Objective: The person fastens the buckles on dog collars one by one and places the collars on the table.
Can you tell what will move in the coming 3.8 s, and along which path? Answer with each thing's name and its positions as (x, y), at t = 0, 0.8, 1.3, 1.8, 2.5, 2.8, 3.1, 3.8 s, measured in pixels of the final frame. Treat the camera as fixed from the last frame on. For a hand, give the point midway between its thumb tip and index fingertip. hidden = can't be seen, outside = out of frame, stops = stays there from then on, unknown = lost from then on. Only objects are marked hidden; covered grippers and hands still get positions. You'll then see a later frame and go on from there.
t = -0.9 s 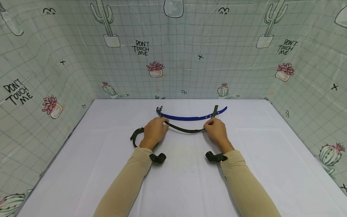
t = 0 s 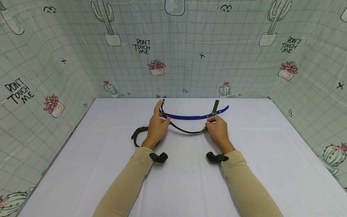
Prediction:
dark green dog collar: (189, 133) (188, 139) (186, 140) (190, 142) (191, 145) stops
left hand: (167, 109) (168, 111) (166, 111) (169, 110) (174, 115) (173, 114) (172, 111) (173, 111)
right hand: (208, 121) (208, 120) (205, 118) (208, 118) (210, 118) (212, 115) (209, 114) (202, 116)

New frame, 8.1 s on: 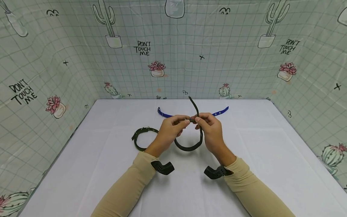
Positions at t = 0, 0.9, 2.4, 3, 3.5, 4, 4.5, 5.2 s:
left hand: (191, 120) (190, 121) (191, 121) (191, 120) (188, 117) (189, 119) (185, 114) (180, 110)
right hand: (197, 117) (201, 110) (201, 121) (196, 121) stops

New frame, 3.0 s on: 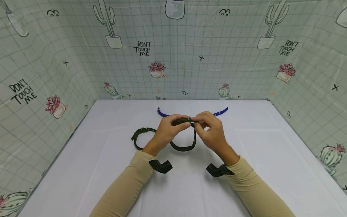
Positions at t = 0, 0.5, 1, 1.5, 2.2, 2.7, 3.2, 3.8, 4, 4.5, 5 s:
dark green dog collar: (183, 149) (184, 150) (185, 152) (188, 151) (189, 146) (191, 146) (191, 145) (190, 142) stops
left hand: (191, 121) (188, 117) (189, 119) (185, 114) (180, 110) (187, 117) (191, 119) (189, 120) stops

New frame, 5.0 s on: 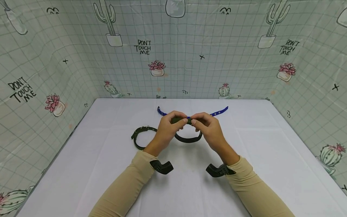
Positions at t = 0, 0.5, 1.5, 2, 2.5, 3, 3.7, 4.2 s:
dark green dog collar: (188, 140) (188, 142) (183, 149) (182, 152) (180, 148) (176, 144) (177, 144) (179, 144)

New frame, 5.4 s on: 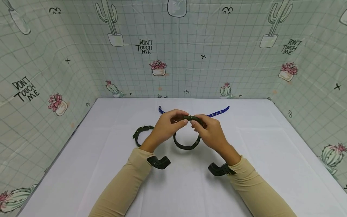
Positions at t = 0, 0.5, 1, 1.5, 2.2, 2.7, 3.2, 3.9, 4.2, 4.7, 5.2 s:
dark green dog collar: (185, 148) (186, 150) (184, 147) (182, 142) (180, 145) (179, 149) (177, 151) stops
left hand: (189, 118) (189, 118) (181, 115) (175, 114) (172, 124) (171, 130) stops
right hand: (193, 121) (193, 121) (194, 120) (194, 123) (193, 128) (191, 134) (189, 137) (190, 137) (190, 137) (191, 137) (193, 136)

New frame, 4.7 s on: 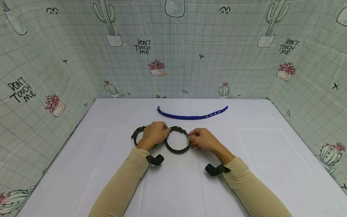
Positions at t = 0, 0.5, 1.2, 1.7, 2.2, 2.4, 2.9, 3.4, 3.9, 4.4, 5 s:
blue dog collar: (191, 118) (191, 118) (191, 118) (191, 118) (191, 117) (191, 117) (191, 117) (192, 118) (192, 121) (192, 122) (192, 125)
left hand: (171, 130) (170, 129) (168, 122) (168, 118) (167, 116) (167, 115) (168, 113) (167, 117) (169, 116) (169, 116) (168, 113)
right hand: (190, 137) (191, 136) (201, 125) (209, 117) (213, 113) (213, 112) (213, 114) (213, 115) stops

